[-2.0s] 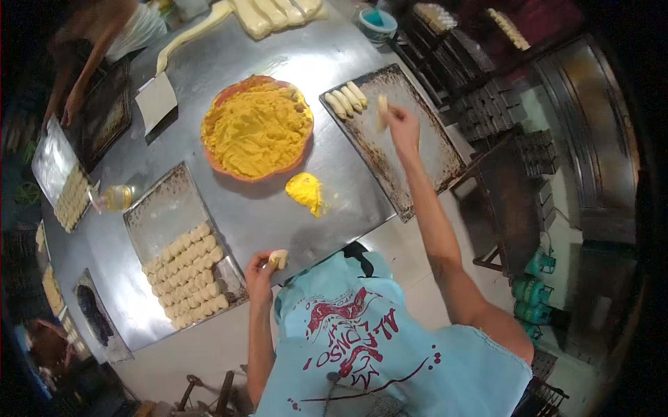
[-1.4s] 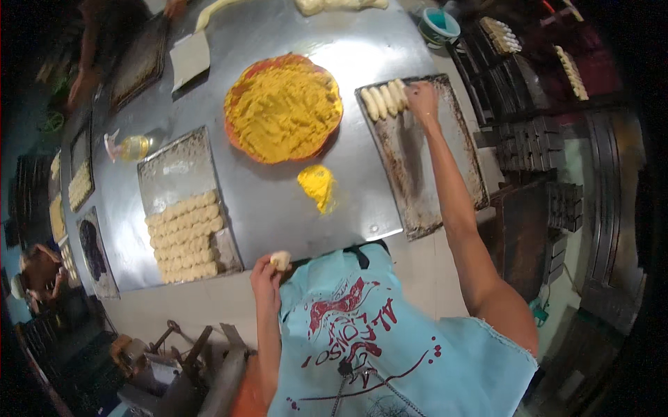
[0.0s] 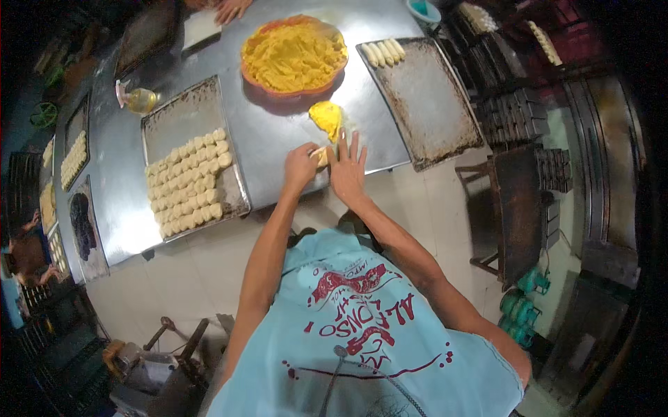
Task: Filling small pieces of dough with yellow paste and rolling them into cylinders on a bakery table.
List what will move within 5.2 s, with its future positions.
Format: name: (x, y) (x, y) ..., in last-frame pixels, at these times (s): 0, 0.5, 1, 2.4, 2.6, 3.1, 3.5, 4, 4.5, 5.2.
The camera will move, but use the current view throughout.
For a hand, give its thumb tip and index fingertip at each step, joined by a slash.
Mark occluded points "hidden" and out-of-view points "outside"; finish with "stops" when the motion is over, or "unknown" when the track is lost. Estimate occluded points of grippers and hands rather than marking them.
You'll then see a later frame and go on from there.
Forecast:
small dough piece: (322, 156) (329, 157) (327, 157) (330, 158) (324, 156) (325, 159) (328, 161) (301, 161) (305, 159) (298, 163)
left hand: (318, 154)/(318, 150) (314, 157)/(312, 153) (313, 156)/(315, 150) (314, 156)/(311, 154) (312, 157)/(308, 156) (304, 161)/(300, 159) (314, 155)/(311, 152) (289, 148)/(292, 144) (288, 147)/(292, 145) (282, 150)/(284, 147)
right hand: (334, 170)/(332, 149) (336, 167)/(336, 149) (359, 169)/(344, 151) (342, 170)/(338, 151) (329, 170)/(325, 151) (358, 170)/(348, 147) (324, 71)/(307, 56) (329, 113)/(313, 92) (321, 176)/(311, 163) (323, 107)/(309, 95)

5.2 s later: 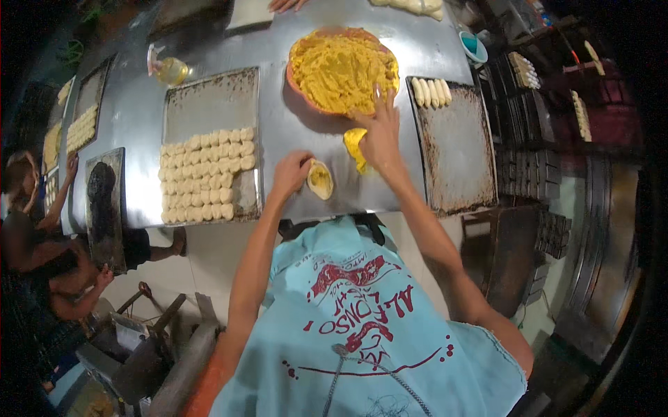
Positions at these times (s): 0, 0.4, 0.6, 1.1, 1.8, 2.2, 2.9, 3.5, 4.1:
small dough piece: (320, 179) (320, 181) (330, 186) (330, 187) (334, 191) (332, 186) (333, 194) (440, 147) (447, 90)
small dough piece: (247, 163) (247, 163) (247, 163) (247, 163) (247, 163) (247, 163) (247, 163) (299, 182) (333, 185)
left hand: (309, 163)/(310, 159) (318, 165)/(322, 161) (331, 193)/(332, 188) (330, 179)/(332, 160) (332, 194)/(335, 172) (329, 192)/(334, 172) (332, 204)/(329, 178) (293, 182)/(293, 179) (324, 186)/(322, 184)
right hand: (363, 135)/(352, 119) (348, 209)/(339, 183) (348, 216)/(338, 189) (381, 199)/(381, 179) (397, 182)/(408, 170) (397, 179)/(405, 166) (341, 193)/(338, 190) (439, 148)/(437, 146) (438, 88)/(446, 89)

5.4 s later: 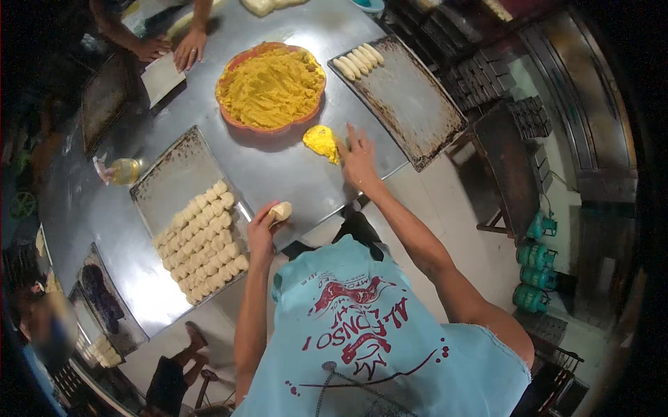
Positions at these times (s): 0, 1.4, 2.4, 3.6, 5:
small dough piece: (280, 213) (336, 182) (331, 185) (330, 196) (307, 191)
left hand: (273, 211)/(277, 202) (325, 182)/(322, 180) (316, 184)/(313, 183) (322, 184)/(319, 181) (290, 184)/(288, 181)
right hand: (347, 164)/(338, 139) (352, 193)/(344, 170) (350, 186)/(342, 170) (293, 80)/(278, 71) (299, 92)/(284, 77)

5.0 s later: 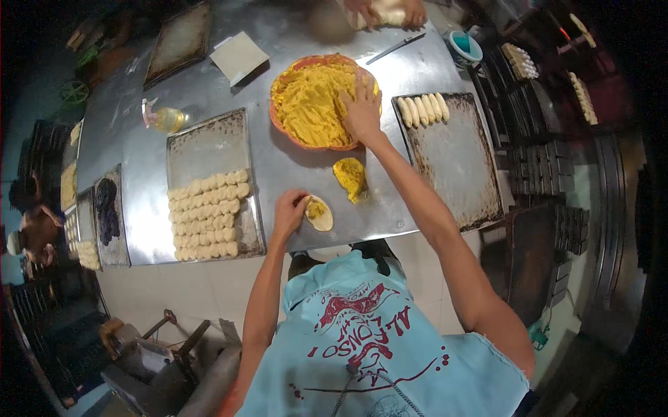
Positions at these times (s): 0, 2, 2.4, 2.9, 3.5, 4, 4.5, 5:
small dough piece: (318, 214) (330, 208) (325, 213) (329, 213) (327, 211) (341, 226) (327, 220) (459, 112)
small dough piece: (242, 189) (242, 189) (242, 189) (242, 189) (242, 189) (242, 189) (247, 187) (291, 223)
left hand: (307, 199)/(307, 196) (330, 219)/(332, 199) (323, 204)/(326, 190) (334, 213)/(329, 194) (327, 219)/(325, 198) (341, 236)/(334, 218) (257, 191)/(257, 179) (288, 225)/(290, 220)
right hand: (352, 117)/(343, 97) (389, 201)/(393, 185) (336, 221)/(334, 200) (369, 227)/(369, 213) (385, 205)/(395, 190) (358, 224)/(367, 210) (337, 217)/(331, 215) (458, 115)/(459, 109)

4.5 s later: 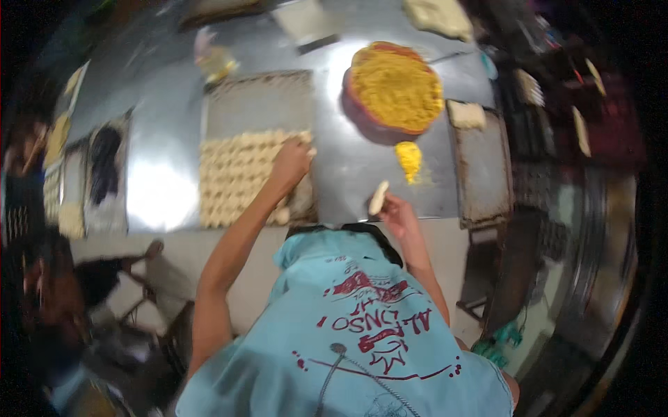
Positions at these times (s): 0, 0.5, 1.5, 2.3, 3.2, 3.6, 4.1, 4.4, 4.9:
small dough piece: (378, 198) (494, 125) (483, 116) stops
small dough piece: (308, 152) (356, 195) (374, 194) (390, 191) (393, 195) (387, 193) (384, 193) (384, 194) (399, 203)
left hand: (311, 159)/(313, 147) (349, 197)/(348, 192) (370, 196)/(368, 191) (386, 186)/(385, 184) (384, 190)/(379, 185) (378, 188)/(372, 184) (371, 189)/(367, 186) (367, 189)/(364, 186) (389, 190)/(386, 186)
right hand: (386, 196)/(378, 194) (495, 127)/(494, 122) (425, 181)/(429, 162) (397, 197)/(406, 178) (389, 209)/(393, 192) (391, 205)/(395, 187) (394, 207)/(397, 189) (391, 209)/(388, 191) (411, 98)/(405, 78)

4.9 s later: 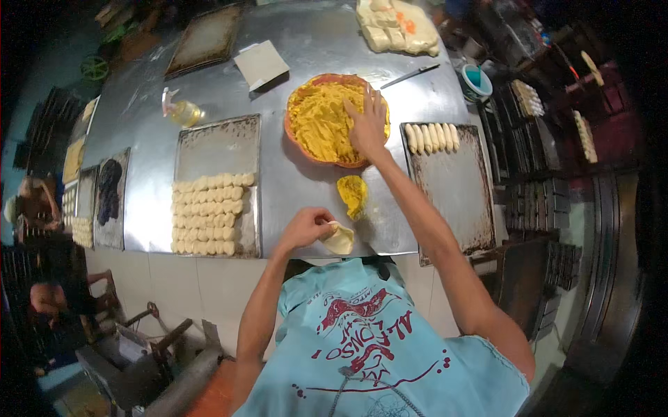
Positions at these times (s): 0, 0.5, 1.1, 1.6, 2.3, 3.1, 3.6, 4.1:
small dough piece: (337, 239) (317, 217) (314, 216) (313, 217) (320, 221) (315, 217) (322, 225) (319, 220)
left hand: (330, 226)/(331, 222) (309, 205)/(314, 204) (306, 206)/(312, 197) (311, 221)/(308, 200) (309, 223)/(311, 220) (315, 216)/(318, 198) (322, 227)/(325, 208) (321, 226)/(323, 206)
right hand: (358, 127)/(349, 107) (351, 171)/(341, 152) (334, 235)/(325, 220) (358, 136)/(352, 122) (326, 249)/(324, 228) (339, 246)/(336, 228) (333, 249)/(332, 232) (396, 221)/(404, 208)

